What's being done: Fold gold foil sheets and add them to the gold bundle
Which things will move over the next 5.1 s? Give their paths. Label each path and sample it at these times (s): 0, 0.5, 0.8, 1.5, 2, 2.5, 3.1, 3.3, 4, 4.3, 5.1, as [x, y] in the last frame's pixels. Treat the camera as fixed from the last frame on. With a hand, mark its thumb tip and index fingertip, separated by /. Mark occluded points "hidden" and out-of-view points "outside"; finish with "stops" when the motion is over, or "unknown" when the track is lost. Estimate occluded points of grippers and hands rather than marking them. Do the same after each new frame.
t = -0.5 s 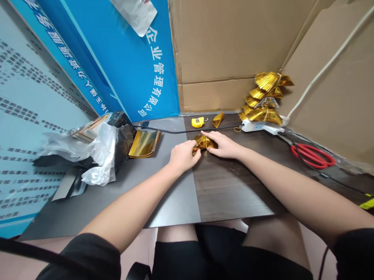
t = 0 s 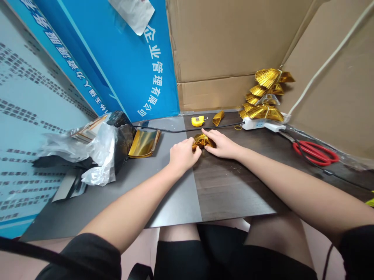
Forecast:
right hand: [205, 146]/[199, 130] [203, 148]/[197, 130] [203, 148]/[197, 131] [204, 147]/[196, 133] [203, 146]/[195, 135] stops

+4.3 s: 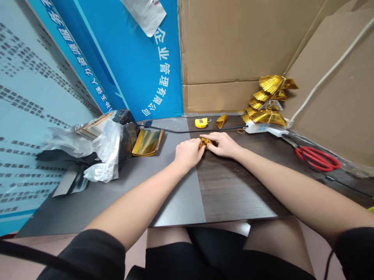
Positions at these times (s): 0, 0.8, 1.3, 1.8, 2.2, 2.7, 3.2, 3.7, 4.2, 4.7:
left hand: [202, 146]/[199, 146] [203, 146]/[198, 147] [200, 147]/[199, 147] [201, 147]/[198, 147] [203, 148]/[199, 141] [196, 148]/[198, 142] [200, 148]/[200, 142] [201, 147]/[200, 144] [202, 146]/[200, 136] [197, 146]/[196, 142]

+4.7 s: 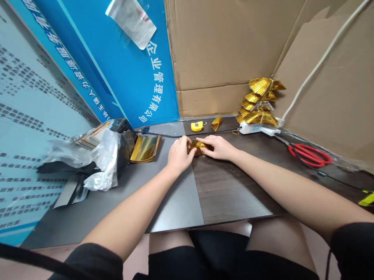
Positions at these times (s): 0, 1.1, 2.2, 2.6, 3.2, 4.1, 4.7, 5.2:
left hand: [193, 150]/[192, 146] [198, 150]/[196, 151] [198, 150]/[198, 151] [199, 149]/[199, 149] [198, 152]/[197, 151] [201, 148]/[197, 149] [198, 147]/[198, 149] [193, 144]/[193, 146]
right hand: [202, 149]/[194, 140] [201, 149]/[194, 140] [202, 149]/[195, 139] [203, 149]/[196, 139] [202, 152]/[196, 139] [203, 142]/[201, 133] [200, 140]/[199, 139] [200, 141]/[198, 139]

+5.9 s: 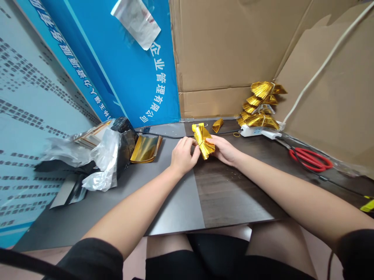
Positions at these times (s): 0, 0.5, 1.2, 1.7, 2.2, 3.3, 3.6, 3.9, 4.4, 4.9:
banded bundle of folded gold foil: [203, 142] [205, 150] stops
left hand: [197, 146]/[196, 147] [205, 155]/[201, 138] [204, 155]/[197, 140] [205, 155]/[197, 140] [205, 155]/[196, 140] [205, 156]/[196, 149] [205, 156]/[196, 148] [206, 156]/[196, 147] [212, 159]/[195, 140] [204, 157]/[197, 141]
right hand: [204, 140]/[201, 139] [206, 155]/[197, 140] [202, 159]/[201, 136] [201, 160]/[200, 137] [202, 158]/[200, 137] [206, 160]/[204, 150] [205, 159]/[199, 143] [203, 158]/[199, 142] [206, 160]/[200, 138] [206, 159]/[199, 145]

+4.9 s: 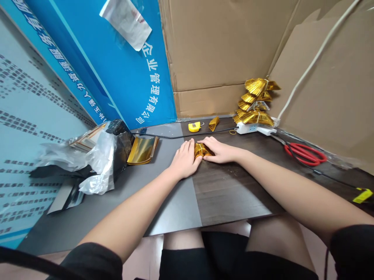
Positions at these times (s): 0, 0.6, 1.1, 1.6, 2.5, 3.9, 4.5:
banded bundle of folded gold foil: [202, 150] [201, 150] [201, 151] [201, 150] [212, 137] [209, 140] [208, 143]
left hand: [201, 156]/[193, 140] [199, 155]/[195, 147] [200, 155]/[194, 148] [199, 155]/[195, 149] [198, 155]/[196, 140] [203, 159]/[209, 141] [194, 153]/[199, 133]
right hand: [203, 158]/[196, 144] [202, 157]/[200, 149] [204, 157]/[201, 150] [204, 157]/[201, 149] [212, 144]/[210, 125] [210, 132]/[202, 135] [209, 136]/[201, 141]

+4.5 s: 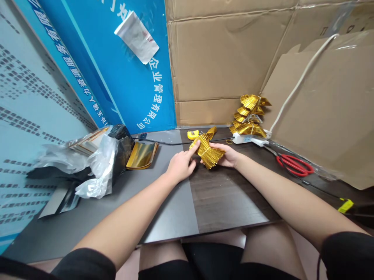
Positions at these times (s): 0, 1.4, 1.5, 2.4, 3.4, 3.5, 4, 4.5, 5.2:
banded bundle of folded gold foil: [207, 151] [216, 148] [222, 148] stops
gold foil sheet with white back: [141, 155] [141, 155] [141, 155] [153, 155] [203, 171] [205, 171] [198, 169] [193, 169] [185, 165]
left hand: [193, 160]/[198, 141] [179, 152]/[179, 148] [169, 154]/[166, 145] [155, 155]/[150, 153] [184, 172]/[192, 170] [189, 174]/[191, 173] [192, 178]/[181, 184] [184, 173]/[185, 163] [182, 188]/[190, 180]
right hand: [207, 145]/[200, 148] [216, 137]/[212, 135] [213, 141]/[208, 137] [212, 143]/[208, 140] [201, 164]/[201, 158] [202, 165]/[201, 158] [202, 172]/[197, 172] [196, 171]/[197, 173] [196, 169]/[192, 172]

